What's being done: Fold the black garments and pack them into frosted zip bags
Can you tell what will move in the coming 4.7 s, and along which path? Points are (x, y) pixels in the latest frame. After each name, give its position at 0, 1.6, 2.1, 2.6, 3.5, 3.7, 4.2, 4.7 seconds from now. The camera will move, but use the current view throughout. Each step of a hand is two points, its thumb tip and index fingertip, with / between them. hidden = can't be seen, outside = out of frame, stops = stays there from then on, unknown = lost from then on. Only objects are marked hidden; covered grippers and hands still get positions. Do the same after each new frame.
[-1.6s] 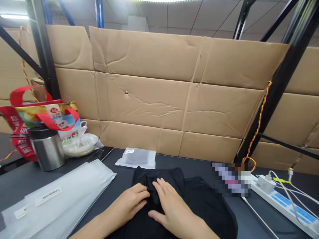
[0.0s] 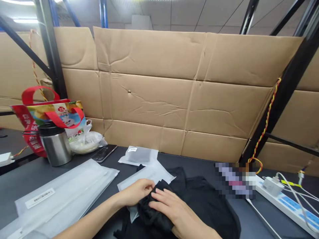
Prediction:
black garment: (156, 207) hidden hidden (156, 180) (154, 178) (152, 178) (152, 179) hidden
frosted zip bag: (146, 181) (156, 176) (155, 178) (152, 180) (151, 179) (150, 180) (151, 180) (154, 153)
left hand: (156, 191)/(152, 196) (165, 182)/(168, 188) (167, 183)/(169, 189) (163, 183)/(165, 190) (157, 202)/(164, 202) (174, 191)/(174, 189) (130, 201)/(132, 207) (134, 160)/(151, 151)

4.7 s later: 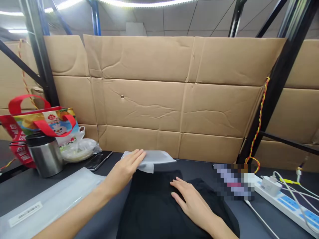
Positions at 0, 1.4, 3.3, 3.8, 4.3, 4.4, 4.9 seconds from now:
frosted zip bag: (149, 158) (136, 157) stops
black garment: (155, 206) (156, 208) (162, 207) (160, 205) (174, 203) (173, 202) (160, 193)
left hand: (128, 167)/(146, 156) (129, 182)/(137, 179) (134, 183)/(129, 192) (144, 205)/(156, 191) (169, 200)/(179, 189) (182, 211)/(193, 196) (182, 213)/(186, 204)
right hand: (175, 194)/(171, 184) (182, 178)/(176, 173) (198, 173)/(197, 177) (166, 219)/(156, 195) (215, 208)/(190, 186) (215, 209)/(191, 186) (183, 185)/(175, 174)

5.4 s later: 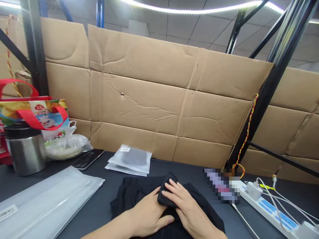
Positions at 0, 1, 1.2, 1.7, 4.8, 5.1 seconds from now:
black garment: (152, 195) (151, 200) (154, 199) (137, 197) (150, 185) (151, 183)
frosted zip bag: (49, 202) (49, 202) (49, 202) (49, 202) (151, 175) (153, 175)
left hand: (175, 223)/(181, 201) (111, 218)/(127, 206) (121, 214)/(136, 205) (121, 213)/(131, 211) unknown
right hand: (179, 207)/(163, 190) (174, 194)/(179, 196) (178, 194)/(183, 191) (135, 214)/(137, 189) (171, 202)/(165, 191) (179, 202)/(167, 191)

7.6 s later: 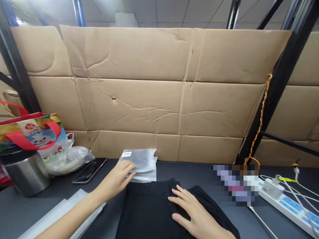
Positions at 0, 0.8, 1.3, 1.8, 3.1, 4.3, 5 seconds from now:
black garment: (152, 209) (155, 214) (154, 224) (154, 224) (170, 210) (158, 212) (154, 214)
left hand: (135, 176)/(137, 172) (115, 214)/(137, 203) outside/(143, 223) (132, 236)/outside (150, 211)/(160, 200) (148, 225)/(157, 202) (116, 231)/(130, 218)
right hand: (176, 214)/(170, 199) (188, 199)/(176, 194) (179, 220)/(170, 203) (180, 213)/(172, 204) (212, 217)/(190, 194) (170, 223)/(165, 197) (180, 201)/(187, 205)

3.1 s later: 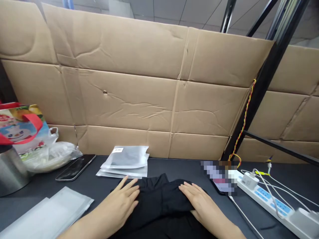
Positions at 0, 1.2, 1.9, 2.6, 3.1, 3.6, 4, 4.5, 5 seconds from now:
black garment: (159, 202) (148, 205) (144, 207) (140, 206) (146, 204) (146, 191) (160, 200) (145, 231) (142, 222)
frosted zip bag: (60, 212) (60, 212) (60, 212) (60, 212) (60, 212) (65, 220) (121, 221) (118, 215) (109, 220)
left hand: (140, 204)/(150, 194) (137, 218)/(147, 196) (104, 226)/(119, 212) (129, 212)/(139, 207) (64, 228)/(55, 232) (77, 226)/outside (141, 226)/(136, 236) (139, 213)/(135, 225) (139, 214)/(148, 213)
right hand: (198, 207)/(179, 188) (159, 214)/(155, 191) (169, 194)/(175, 197) (151, 195)/(150, 190) (142, 226)/(140, 190) (151, 198)/(145, 185) (163, 207)/(160, 186) outside/(135, 226) outside

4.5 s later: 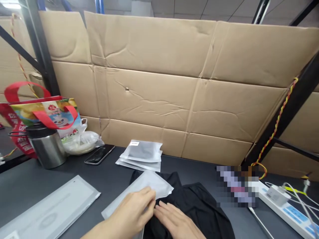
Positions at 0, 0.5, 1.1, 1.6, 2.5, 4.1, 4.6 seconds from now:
black garment: (159, 219) (156, 211) (158, 200) (163, 198) (157, 191) hidden hidden
frosted zip bag: (137, 199) (129, 202) (146, 199) (159, 194) (155, 195) (193, 167) (194, 167)
black garment: (182, 199) (182, 199) (182, 199) (182, 199) (182, 199) (182, 199) (152, 205)
left hand: (154, 202)/(151, 211) (154, 202)/(162, 203) (166, 212)/(175, 211) (161, 199)/(167, 197) (181, 218)/(182, 208) (139, 237)/(152, 219) (126, 187)/(125, 190)
right hand: (159, 236)/(150, 212) outside/(136, 223) (153, 218)/(146, 203) unknown

